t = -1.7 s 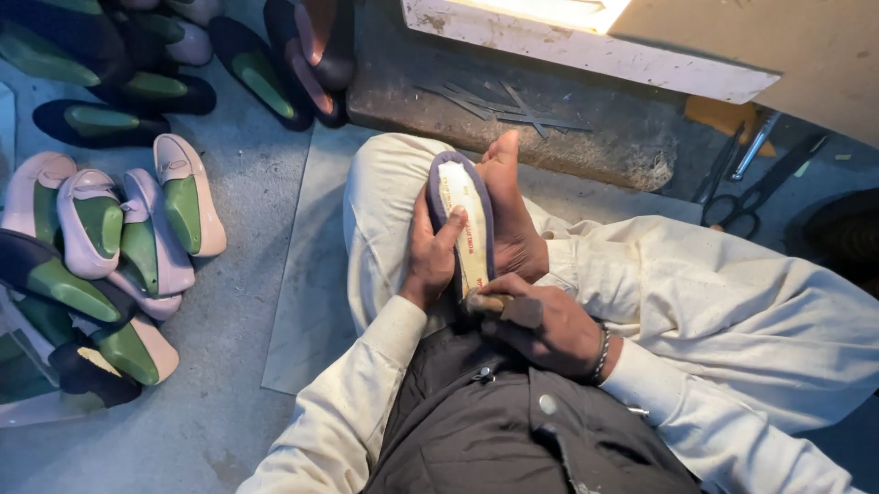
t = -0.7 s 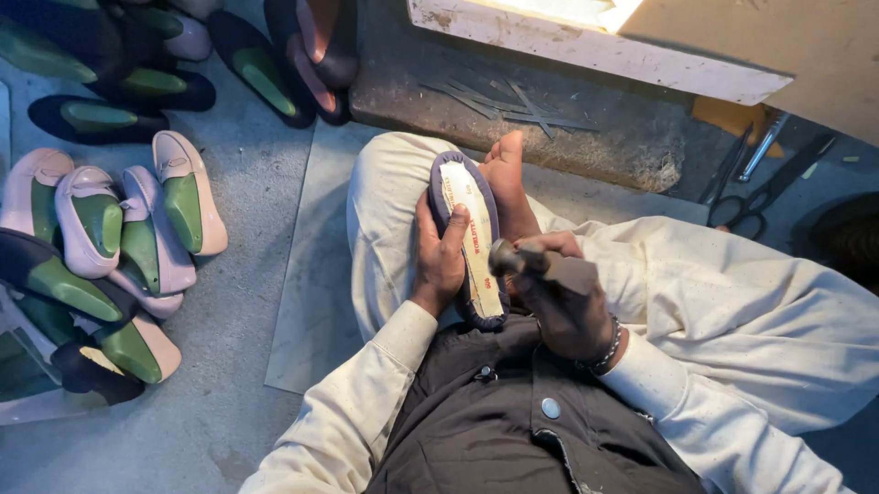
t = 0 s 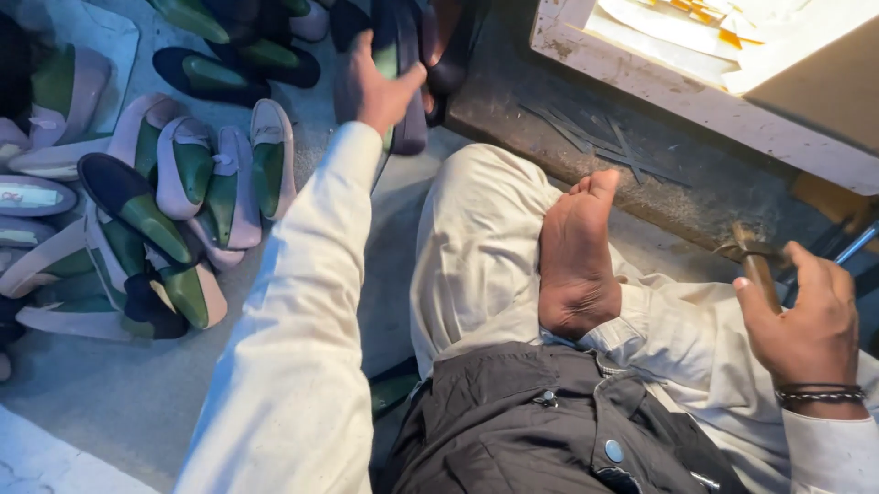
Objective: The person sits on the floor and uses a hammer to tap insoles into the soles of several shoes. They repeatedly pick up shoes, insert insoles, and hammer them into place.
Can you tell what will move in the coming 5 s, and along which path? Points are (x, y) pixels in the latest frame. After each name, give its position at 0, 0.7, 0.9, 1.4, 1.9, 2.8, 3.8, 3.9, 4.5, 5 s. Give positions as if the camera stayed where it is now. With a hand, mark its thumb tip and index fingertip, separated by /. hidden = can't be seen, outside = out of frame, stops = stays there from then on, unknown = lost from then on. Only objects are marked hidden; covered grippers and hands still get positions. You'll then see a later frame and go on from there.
wooden-handled hammer: (760, 279) (780, 311) (788, 323) stops
navy shoe on green last: (398, 75) (387, 45) stops
navy shoe on green last: (393, 390) (376, 353) (417, 289) (543, 265) (554, 263) (554, 279) (551, 281) (551, 284) (549, 291) (549, 291)
left hand: (419, 74)/(377, 36) (389, 363)/(367, 350) (456, 343)/(368, 299) (585, 308)/(510, 252) (607, 292)/(512, 238) (557, 344)/(527, 258) (564, 344)/(523, 265) (565, 346)/(524, 265) (521, 224)/(504, 205) (508, 200)/(501, 194)
right hand: (746, 286)/(795, 247) (665, 255)/(696, 212) (589, 294)/(539, 262) (649, 198)/(644, 213) (674, 148)/(681, 138) (573, 266)/(582, 227) (576, 253)/(576, 224) (578, 248)/(574, 223) (694, 79)/(692, 72) (695, 6)/outside

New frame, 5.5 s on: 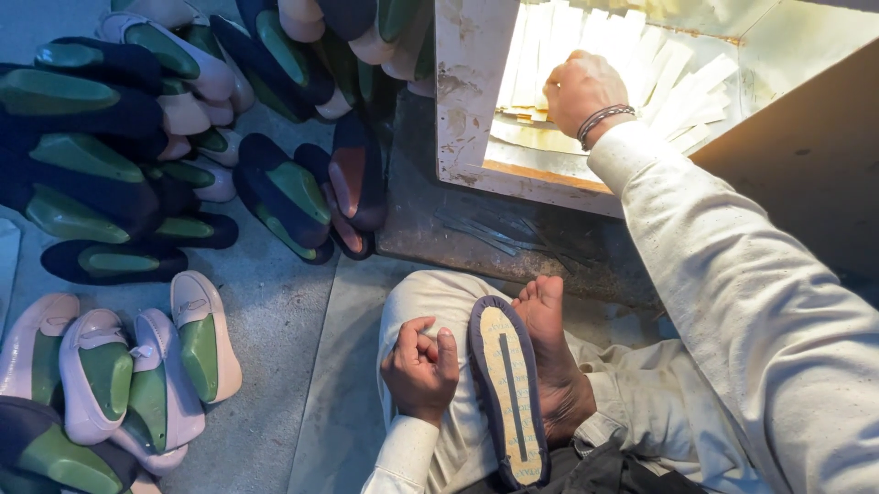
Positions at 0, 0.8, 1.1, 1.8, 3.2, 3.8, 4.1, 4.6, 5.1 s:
wooden-handled hammer: (723, 384) (723, 384) (723, 384) (723, 384) (723, 384) (705, 341) (603, 468) (553, 318) (601, 459)
cream insole strip with red logo: hidden (601, 36) (554, 284) (553, 413) (519, 400) (516, 397) (512, 400) (519, 408) (520, 408)
left hand: (444, 332)/(434, 324) (447, 338)/(439, 331) (498, 366)/(479, 333) (511, 414)/(499, 377) (507, 379)/(502, 332) (511, 423)/(499, 325) (509, 420)/(499, 324) (514, 418)/(490, 343) (513, 396)/(465, 351)
right hand: (549, 89)/(549, 98) (654, 70)/(633, 64) (627, 341)/(610, 322) (563, 423)/(559, 373) (535, 414)/(542, 384) (687, 339)/(690, 296) (561, 472)/(547, 430) (505, 321)/(504, 305) (565, 456)/(566, 416)

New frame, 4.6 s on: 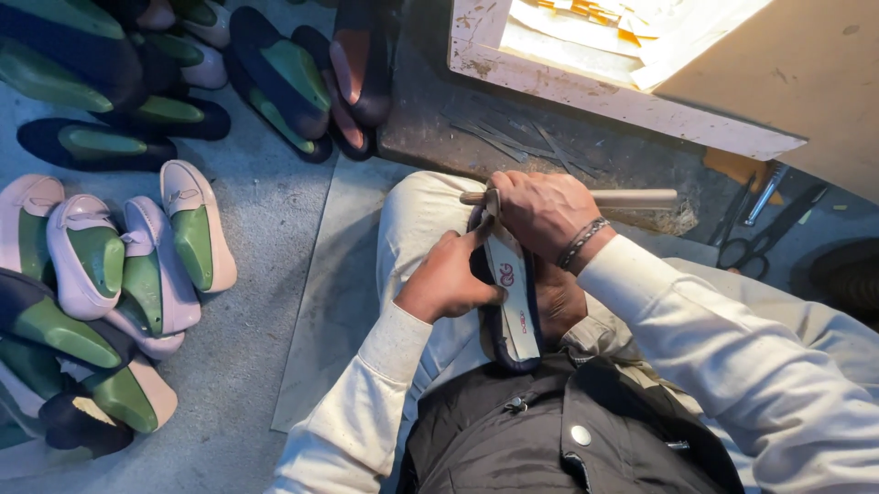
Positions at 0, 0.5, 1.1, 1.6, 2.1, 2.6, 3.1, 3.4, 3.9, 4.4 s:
wooden-handled hammer: (556, 199) (591, 321) (509, 187) (619, 291) (554, 334) (583, 353) (582, 326) (584, 319) (656, 223) (668, 252)
navy shoe on green last: (508, 285) (507, 281) (504, 283) (499, 272) (493, 262) (490, 267) (488, 257) (486, 261) (488, 265) (505, 252)
cream insole strip with red logo: (512, 291) (515, 281) (514, 284) (509, 272) (501, 265) (498, 271) (496, 263) (497, 267) (494, 269) (508, 256)
left hand: (506, 297)/(488, 231) (509, 268)/(465, 226) (471, 266)/(460, 236) (524, 246)/(459, 208) (507, 240)/(452, 204) (503, 239)/(450, 199) (505, 237)/(450, 197) (503, 238)/(450, 198) (511, 247)/(457, 204) (507, 224)/(480, 202)
right hand: (505, 210)/(506, 193) (554, 325)/(559, 291) (488, 220)/(503, 206) (584, 309)/(586, 297) (531, 347)/(529, 325) (554, 352)/(555, 328) (544, 338)/(538, 324) (542, 324)/(539, 288) (648, 236)/(658, 194) (536, 308)/(520, 255)

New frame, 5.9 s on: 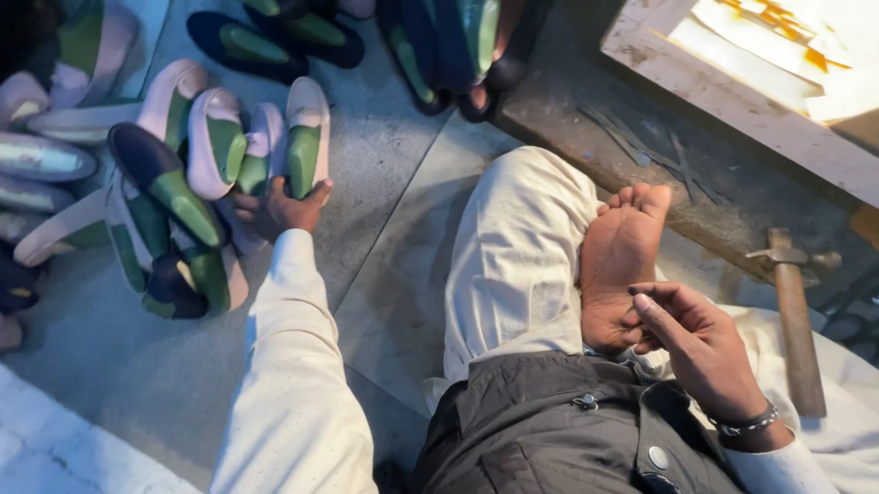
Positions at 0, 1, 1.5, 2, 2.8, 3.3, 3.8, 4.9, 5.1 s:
pink buckle loafer on green last: (306, 137) (445, 257) stops
pink bow loafer on green last: (261, 154) (389, 297) stops
pink loafer on green last: (216, 141) (216, 141) (303, 146) (576, 226) (637, 274) (611, 284) (601, 280) (589, 295) (589, 295)
thin metal shank strip: hidden hidden hidden hidden (622, 265) (589, 287) (591, 284) (589, 302) (589, 302)
left hand: (328, 183)/(285, 181) (348, 234)/(304, 225) (321, 162)/(268, 171) (527, 271)/(474, 219) (581, 273)/(565, 249) (612, 341)/(566, 267) (615, 336)/(566, 264) (563, 180)/(553, 181) (563, 176)/(552, 177)
right hand: (641, 302)/(628, 295) (660, 295)/(647, 287) (710, 309)/(702, 301) (695, 137)/(698, 140) (645, 285)/(659, 221) (617, 281)/(628, 226) (619, 276)/(627, 223) outside outside

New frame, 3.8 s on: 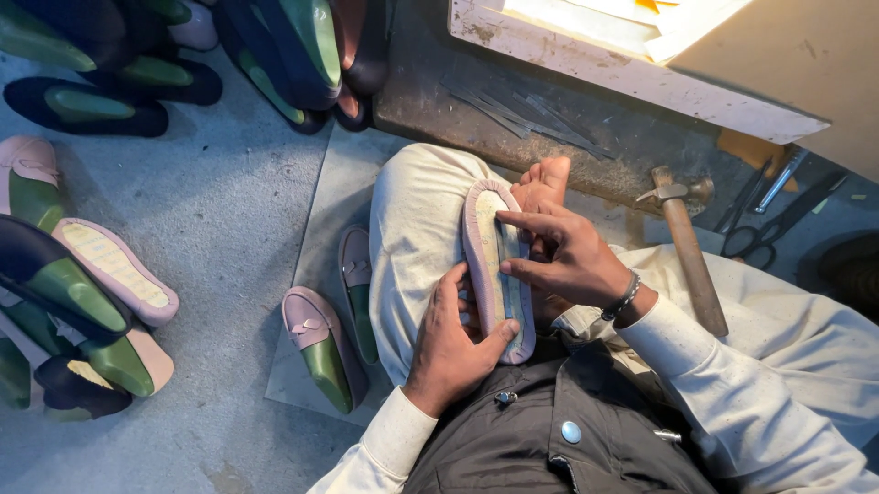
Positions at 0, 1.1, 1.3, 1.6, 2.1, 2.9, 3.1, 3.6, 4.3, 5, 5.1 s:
thin metal shank strip: (503, 270) (505, 288) stops
cream insole strip with red lettering: hidden hidden hidden hidden hidden hidden hidden (680, 2) (545, 228) (565, 267) (563, 266)
left hand: (513, 323)/(462, 264) (434, 186)/(429, 187) (433, 182)/(428, 184) (432, 182)/(427, 183) (433, 183)/(427, 184) (445, 189)/(440, 187) (552, 103)/(566, 69) outside (546, 204)/(538, 185) (560, 238)/(556, 218) (554, 238)/(544, 217)
right hand: (508, 264)/(504, 213) outside outside outside outside outside outside (694, 11)/(673, 49) (587, 247)/(567, 269) (576, 275)/(558, 260) (578, 274)/(560, 261)

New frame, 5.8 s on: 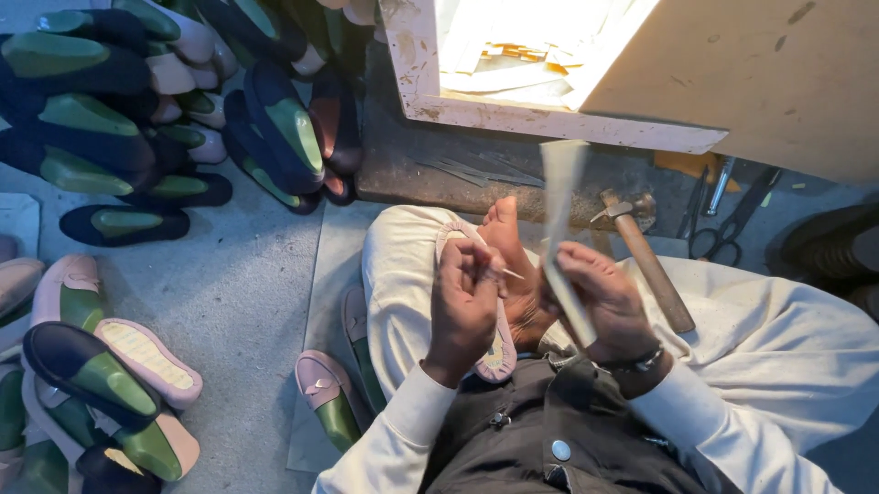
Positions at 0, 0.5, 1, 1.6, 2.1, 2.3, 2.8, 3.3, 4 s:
wooden-handled hammer: (646, 258) (646, 258) (646, 258) (646, 258) (646, 258) (646, 258) (646, 258) (646, 258) (521, 327)
cream insole strip with red lettering: (563, 244) (684, 277) (576, 259) (481, 290) (480, 295) (477, 295) (479, 294) (476, 300) (470, 295)
left hand: (494, 258)/(490, 254) (673, 214)/(688, 184) (503, 241)/(508, 230) (449, 259)/(448, 231) (466, 261)/(461, 238) (466, 262)/(462, 238) (466, 271)/(461, 239) (475, 311)/(462, 241) (470, 314)/(457, 237)
right hand: (562, 258)/(538, 249) (702, 291)/(682, 281) (589, 270)/(594, 235) (491, 298)/(489, 273) (489, 297)/(483, 274) (489, 297)/(480, 280) (496, 311)/(501, 302) (494, 309)/(507, 305) (507, 331)/(488, 298)

